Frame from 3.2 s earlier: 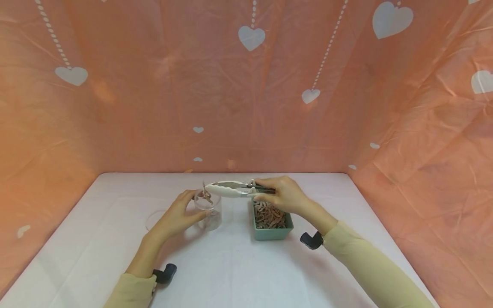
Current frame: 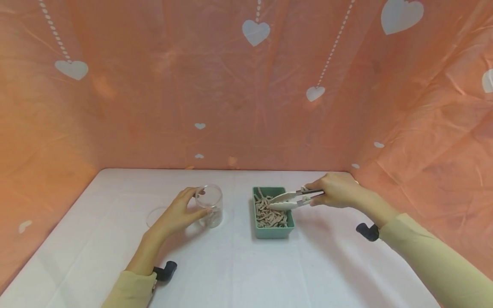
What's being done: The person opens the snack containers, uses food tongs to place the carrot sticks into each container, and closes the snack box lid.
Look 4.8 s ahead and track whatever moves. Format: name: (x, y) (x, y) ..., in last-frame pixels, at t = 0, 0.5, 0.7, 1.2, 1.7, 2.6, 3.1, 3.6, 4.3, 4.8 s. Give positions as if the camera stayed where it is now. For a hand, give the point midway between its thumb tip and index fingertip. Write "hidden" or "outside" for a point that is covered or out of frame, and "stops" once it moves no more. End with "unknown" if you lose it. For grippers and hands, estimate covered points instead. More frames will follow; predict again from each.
metal food tongs with white tips: (296, 199) (297, 199) (298, 199) (299, 196) (300, 189) (300, 179) (278, 171) (252, 169) (234, 180) (233, 184)
small bunch of brown snack sticks: hidden hidden hidden (270, 205) (271, 199) (269, 188) (245, 180) (221, 179) (208, 192) (207, 197)
right hand: (305, 199) (307, 199) (308, 200) (310, 197) (312, 190) (311, 182) (292, 174) (265, 172) (247, 181) (245, 184)

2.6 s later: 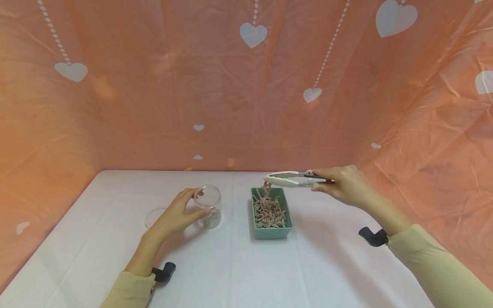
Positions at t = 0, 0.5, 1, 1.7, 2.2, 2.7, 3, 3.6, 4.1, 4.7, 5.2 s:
metal food tongs with white tips: (297, 180) (276, 172) (250, 170) (232, 181) (231, 185) (247, 181) (268, 184) (293, 201) (292, 209) (290, 208) (287, 210)
small bunch of brown snack sticks: (267, 188) (243, 181) (219, 180) (206, 192) (206, 198) (206, 198) (206, 198) hidden hidden hidden hidden
right hand: (309, 182) (289, 174) (263, 172) (245, 181) (243, 185) (261, 184) (282, 187) (303, 202) (301, 209) (298, 208) (297, 211)

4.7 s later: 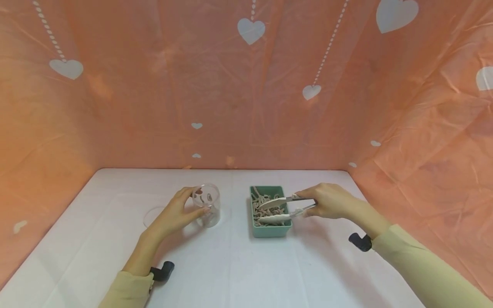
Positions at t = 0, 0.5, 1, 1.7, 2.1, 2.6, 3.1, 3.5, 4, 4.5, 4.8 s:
metal food tongs with white tips: (288, 208) (285, 210) (286, 210) (293, 207) (295, 201) (295, 193) (293, 191) (283, 185) (265, 178) (243, 178) (235, 185)
small bunch of brown snack sticks: hidden hidden hidden (260, 208) (260, 198) (258, 188) (257, 185) (248, 182) (229, 177) (208, 177) (200, 186)
right hand: (296, 207) (295, 211) (296, 211) (303, 208) (306, 203) (307, 197) (305, 195) (297, 189) (277, 182) (257, 182) (248, 187)

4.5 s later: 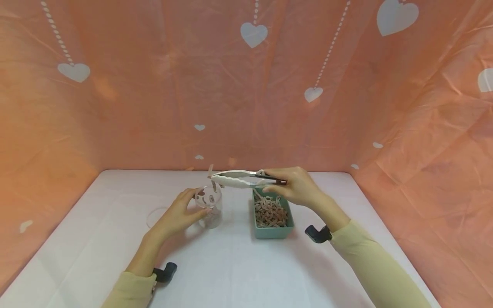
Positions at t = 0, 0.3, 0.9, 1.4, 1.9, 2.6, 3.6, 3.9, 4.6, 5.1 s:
metal food tongs with white tips: (246, 179) (238, 185) (233, 192) (232, 194) (234, 192) (273, 189) (288, 203) stops
small bunch of brown snack sticks: (212, 178) (204, 187) (201, 193) (200, 195) hidden hidden hidden hidden hidden hidden
right hand: (260, 183) (251, 187) (246, 193) (246, 194) (248, 194) (284, 194) (296, 202) stops

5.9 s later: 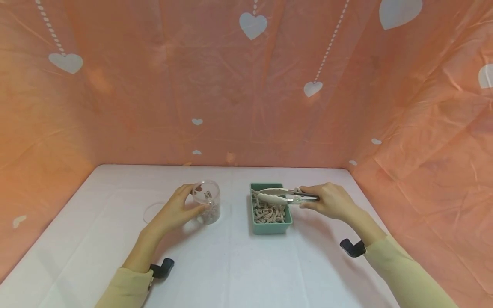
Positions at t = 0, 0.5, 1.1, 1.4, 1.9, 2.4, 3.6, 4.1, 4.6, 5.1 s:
metal food tongs with white tips: (287, 197) (291, 190) (285, 184) (273, 180) (249, 179) (234, 184) (234, 185) (251, 182) (278, 191) (291, 204)
small bunch of brown snack sticks: (257, 195) (257, 186) (250, 181) (236, 178) (212, 180) (202, 186) hidden hidden hidden hidden
right hand: (297, 198) (301, 193) (296, 188) (283, 184) (261, 183) (246, 187) (245, 187) (264, 188) (289, 195) (300, 203)

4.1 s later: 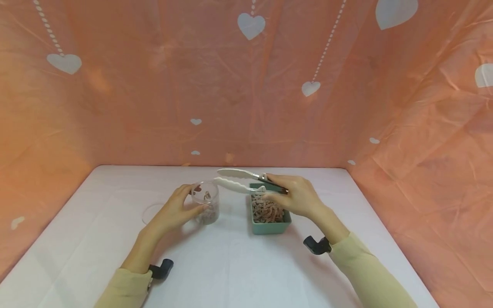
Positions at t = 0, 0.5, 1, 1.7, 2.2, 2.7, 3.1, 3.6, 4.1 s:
metal food tongs with white tips: (250, 181) (277, 191) (290, 203) (287, 203) (288, 206) (289, 207) (293, 206) (297, 201) (300, 192)
small bunch of brown snack sticks: hidden hidden hidden hidden hidden hidden (264, 212) (265, 203) (265, 193)
right hand: (262, 187) (287, 195) (299, 203) (297, 201) (298, 205) (299, 207) (302, 207) (306, 202) (311, 194)

